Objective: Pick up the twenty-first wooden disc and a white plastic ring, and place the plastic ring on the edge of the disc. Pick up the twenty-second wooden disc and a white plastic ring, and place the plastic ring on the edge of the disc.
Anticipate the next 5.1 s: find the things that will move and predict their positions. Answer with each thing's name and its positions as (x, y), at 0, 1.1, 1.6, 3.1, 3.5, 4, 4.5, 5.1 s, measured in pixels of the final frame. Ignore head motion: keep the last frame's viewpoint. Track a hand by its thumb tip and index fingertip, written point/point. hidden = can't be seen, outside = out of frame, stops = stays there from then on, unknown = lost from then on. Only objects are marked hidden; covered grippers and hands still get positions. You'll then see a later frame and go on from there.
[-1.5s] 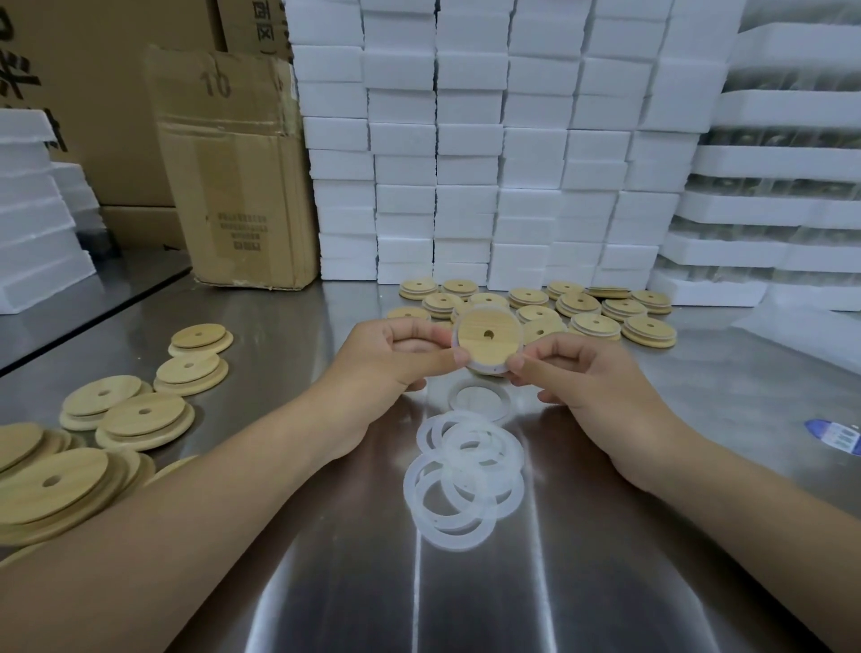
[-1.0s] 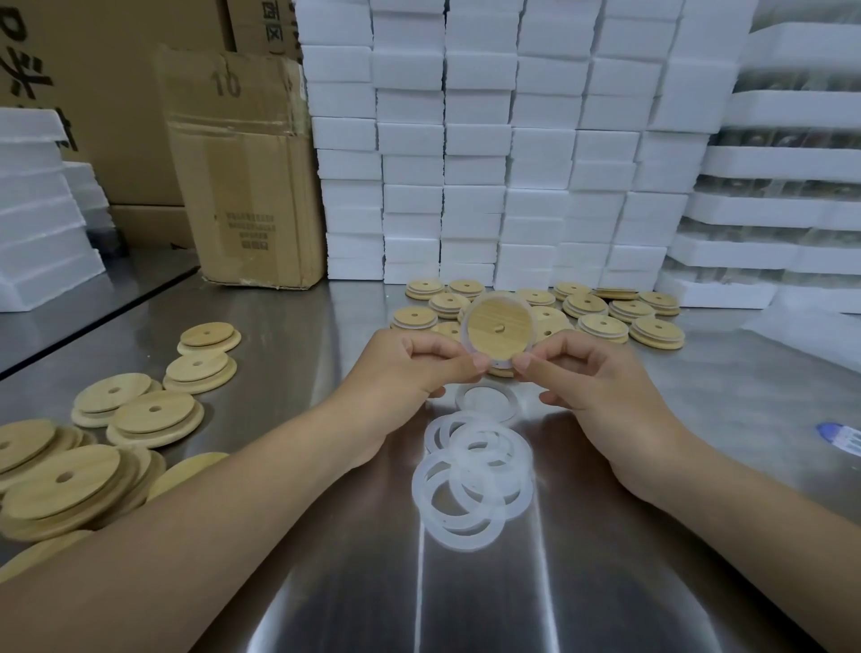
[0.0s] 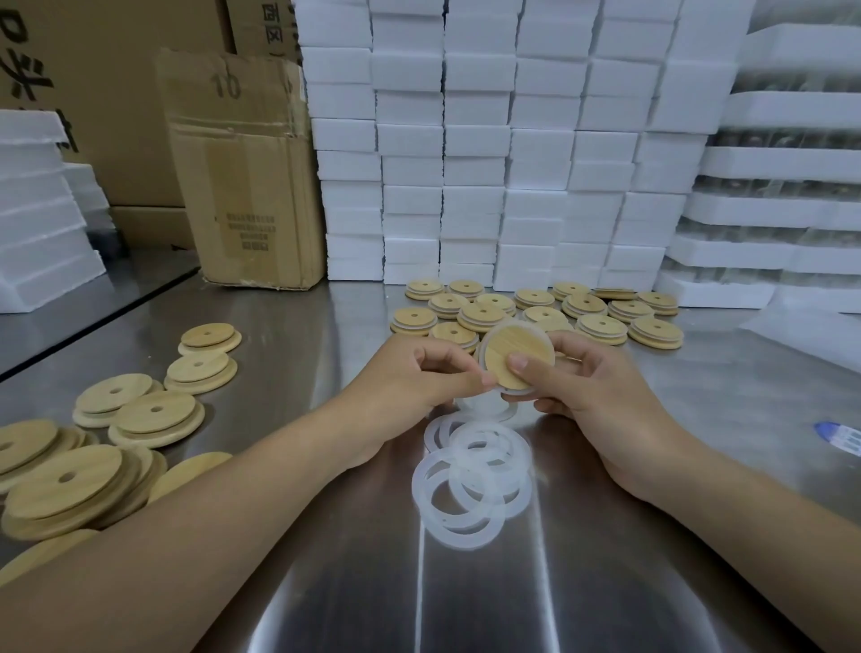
wooden disc with center hole: (518, 355) (572, 334) (557, 342) (517, 327) stops
white plastic ring: (517, 355) (572, 336) (557, 345) (517, 329) stops
wooden disc with center hole: (200, 372) (200, 372) (199, 376) (454, 352) (460, 352) (466, 354) (494, 365) (501, 377)
white plastic ring: (487, 404) (487, 404) (487, 404) (494, 403) (515, 407) (514, 370) (494, 375) (501, 377)
left hand: (492, 380)/(484, 385) (443, 327)/(448, 318) (240, 376)/(240, 350) (455, 351)/(453, 319) (452, 357)/(463, 316) (456, 353)/(473, 317) (500, 369)/(500, 321) (489, 359)/(505, 333)
right hand: (516, 356)/(509, 347) (551, 372)/(589, 327) (549, 365)/(579, 338) (510, 400)/(502, 387) (524, 389)/(513, 377) (532, 359)/(533, 360) (509, 358)/(513, 354) (522, 352)/(520, 357)

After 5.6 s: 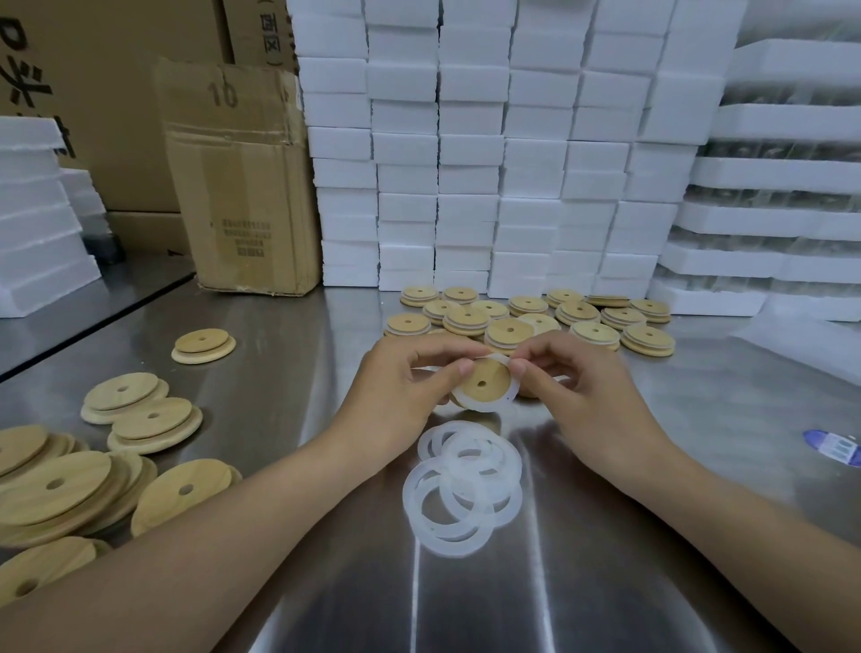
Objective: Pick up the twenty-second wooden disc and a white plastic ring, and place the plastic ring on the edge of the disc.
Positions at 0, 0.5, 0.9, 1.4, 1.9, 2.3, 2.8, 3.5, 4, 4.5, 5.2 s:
wooden disc with center hole: (483, 382) (489, 381) (489, 379) (488, 383) (487, 380) (482, 376) (482, 378) (469, 389) (464, 375) (464, 378) (469, 387)
white plastic ring: (487, 382) (491, 383) (490, 383) (491, 383) (489, 381) (482, 377) (482, 377) (472, 389) (467, 377) (466, 378) (472, 387)
left hand: (469, 363)/(488, 348) (469, 366)/(467, 361) (468, 368)/(470, 368) (469, 363)/(468, 368) (461, 362)/(463, 368) (462, 380)/(454, 368) (460, 377)/(460, 346) (481, 384)/(494, 345) (470, 371)/(478, 336) (475, 372)/(484, 341) (483, 376)/(490, 346)
right hand: (514, 362)/(511, 368) (519, 356)/(515, 365) (518, 358)/(514, 369) (520, 356)/(514, 371) (518, 362)/(515, 374) (511, 379)/(510, 378) (513, 385)/(514, 399) (503, 376)/(507, 386) (498, 368)/(500, 390) (495, 375)/(498, 389) (506, 371)/(505, 387)

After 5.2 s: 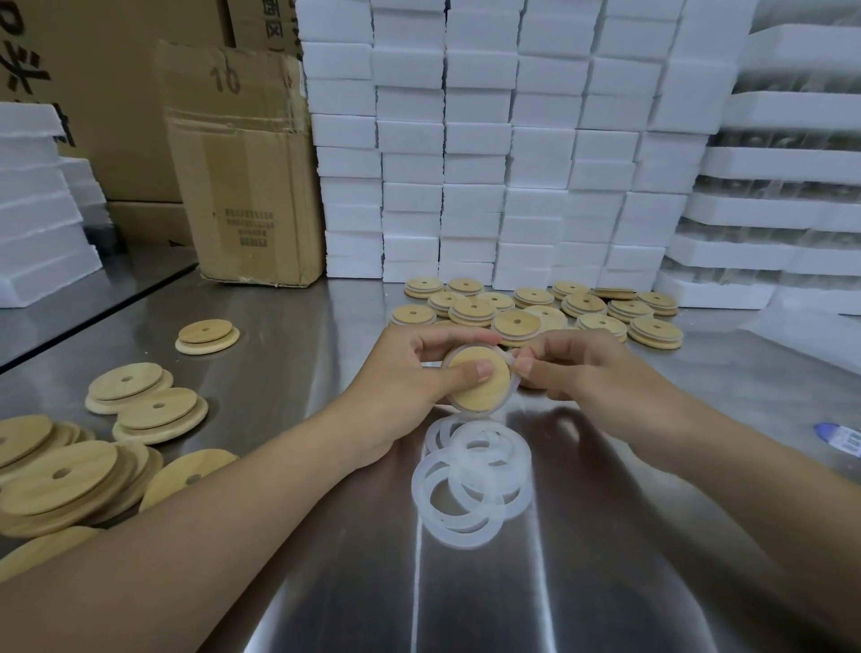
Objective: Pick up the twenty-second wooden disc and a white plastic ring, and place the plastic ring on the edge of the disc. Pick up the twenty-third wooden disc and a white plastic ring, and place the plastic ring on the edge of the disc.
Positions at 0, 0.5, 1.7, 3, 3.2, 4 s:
wooden disc with center hole: (478, 378) (470, 371) (485, 373) (529, 315) stops
white plastic ring: (480, 378) (473, 371) (485, 370) (529, 318) stops
wooden disc with center hole: (207, 335) (207, 335) (207, 335) (207, 335) (207, 335) (408, 319)
left hand: (491, 368)/(499, 337) (480, 359)/(484, 332) (487, 375)/(483, 342) (453, 324)/(467, 323) (432, 307)/(450, 308) (434, 335)/(417, 312)
right hand: (515, 362)/(514, 379) (504, 367)/(507, 390) (508, 369)/(512, 360) (518, 364)/(556, 300) (523, 373)/(555, 313) (503, 395)/(488, 394)

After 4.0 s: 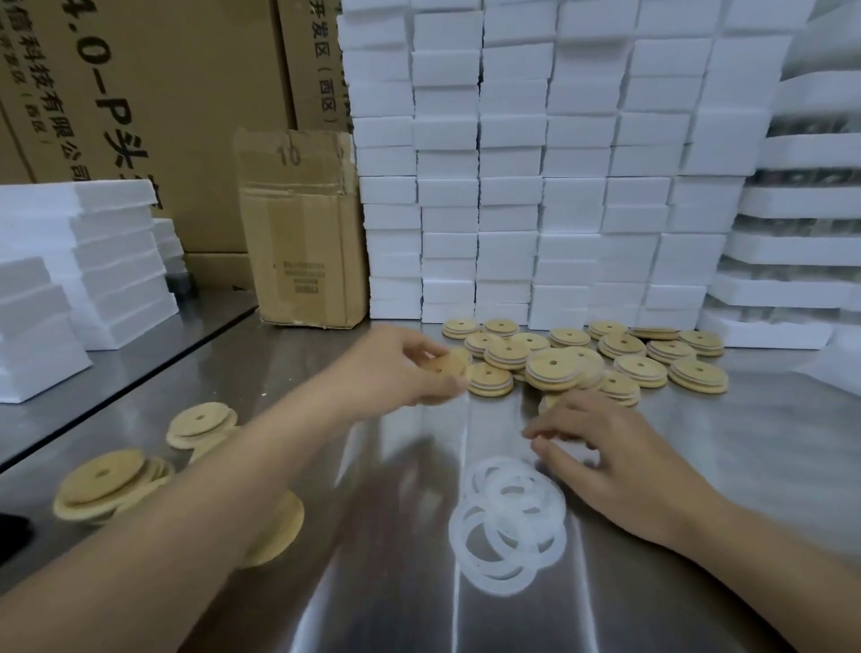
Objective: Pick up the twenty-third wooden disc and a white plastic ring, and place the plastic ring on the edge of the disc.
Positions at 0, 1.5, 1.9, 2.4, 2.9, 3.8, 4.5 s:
wooden disc with center hole: (445, 372) (540, 421) (536, 421) (520, 415) (518, 417) (507, 407) (512, 431)
white plastic ring: hidden (538, 421) (535, 422) (519, 413) (519, 416) (510, 409) (511, 430)
left hand: (469, 382)/(454, 358) (516, 408)/(551, 378) (513, 406)/(535, 387) (510, 409)/(522, 377) (517, 397)/(530, 389) (509, 388)/(519, 379) (527, 405)/(525, 396)
right hand: (537, 441)/(523, 439) (552, 398)/(553, 400) (554, 396)/(550, 402) (546, 407)/(547, 417) (549, 406)/(550, 422) (544, 402)/(543, 419) (540, 409)/(538, 423)

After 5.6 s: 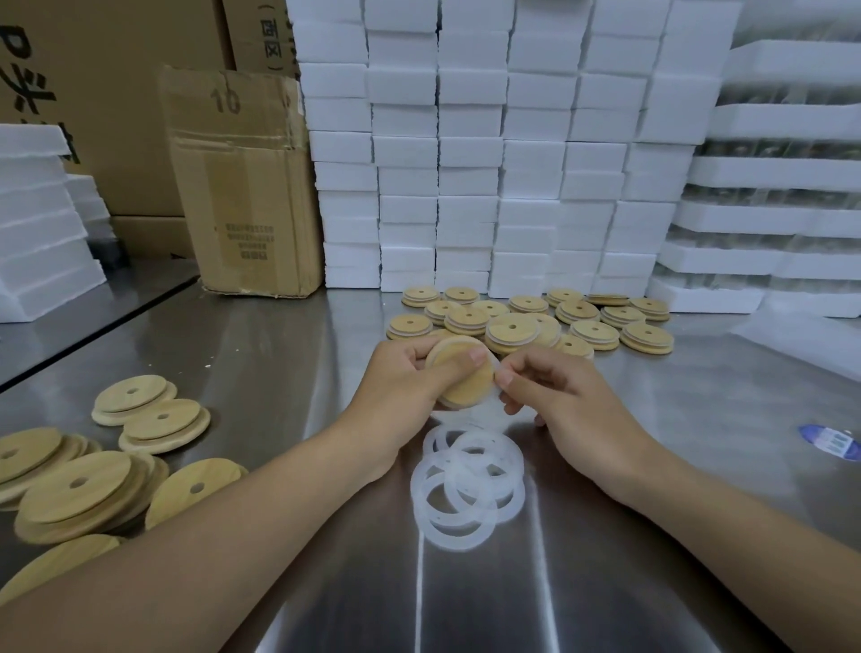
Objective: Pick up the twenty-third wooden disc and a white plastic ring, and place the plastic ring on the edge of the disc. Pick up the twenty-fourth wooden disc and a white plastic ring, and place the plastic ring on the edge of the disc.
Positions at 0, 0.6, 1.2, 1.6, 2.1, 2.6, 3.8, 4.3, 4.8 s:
wooden disc with center hole: (460, 372) (455, 360) (484, 363) (518, 391) (508, 314) stops
white plastic ring: (463, 373) (455, 360) (484, 360) (518, 394) (508, 316) stops
wooden disc with center hole: (133, 399) (133, 399) (133, 399) (133, 399) (133, 399) (133, 399) (449, 382) (447, 361) (468, 371)
white plastic ring: hidden hidden hidden hidden hidden hidden (497, 450) (502, 450) (494, 403)
left hand: (479, 350)/(486, 354) (474, 342)/(475, 339) (480, 378)/(469, 352) (439, 324)/(438, 312) (458, 352)/(466, 348) (445, 353)/(460, 349) (480, 395)/(454, 360) (476, 376)/(443, 328) (454, 366)/(478, 327)
right hand: (503, 373)/(499, 390) (484, 385)/(490, 390) (502, 380)/(505, 346) (526, 367)/(521, 363) (526, 369)/(535, 361) (484, 428)/(485, 429) (494, 423)/(498, 428) (494, 424)/(494, 428) (502, 376)/(505, 367)

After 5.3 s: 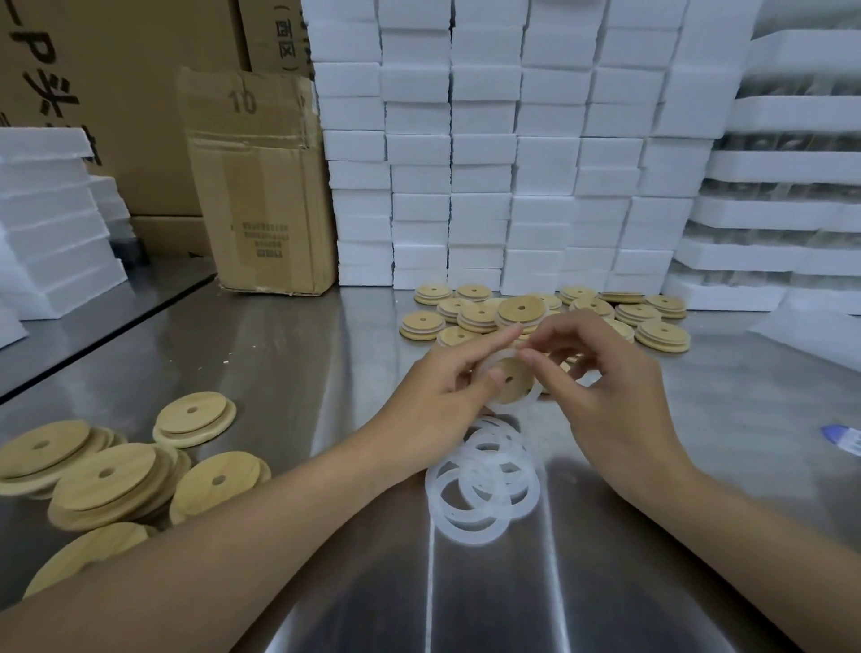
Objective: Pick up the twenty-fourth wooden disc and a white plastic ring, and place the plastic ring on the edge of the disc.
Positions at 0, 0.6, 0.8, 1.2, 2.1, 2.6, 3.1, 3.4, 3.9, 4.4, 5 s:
wooden disc with center hole: (509, 378) (504, 381) (501, 379) (493, 372) (487, 360) (511, 346) (518, 345) (523, 348) (524, 341) (517, 341) (503, 351)
white plastic ring: (509, 381) (504, 382) (501, 380) (494, 371) (487, 360) (508, 350) (512, 347) (518, 350) (519, 345) (515, 343) (501, 355)
left hand: (496, 366)/(518, 318) (486, 356)/(508, 336) (483, 354)/(508, 340) (473, 350)/(491, 337) (467, 343)/(472, 320) (485, 343)/(471, 349) (479, 351)/(477, 367) (487, 361)/(482, 380) (494, 371)/(498, 385) (495, 367)/(490, 374) (488, 344)/(491, 355)
right hand: (524, 353)/(533, 343) (523, 356)/(529, 344) (521, 357)/(524, 341) (522, 361)/(525, 352) (510, 379)/(508, 356) (517, 369)/(515, 360) (526, 359)/(523, 369) (532, 358)/(524, 363) (534, 353)/(526, 358) (521, 360)/(521, 356) (518, 353)/(507, 369)

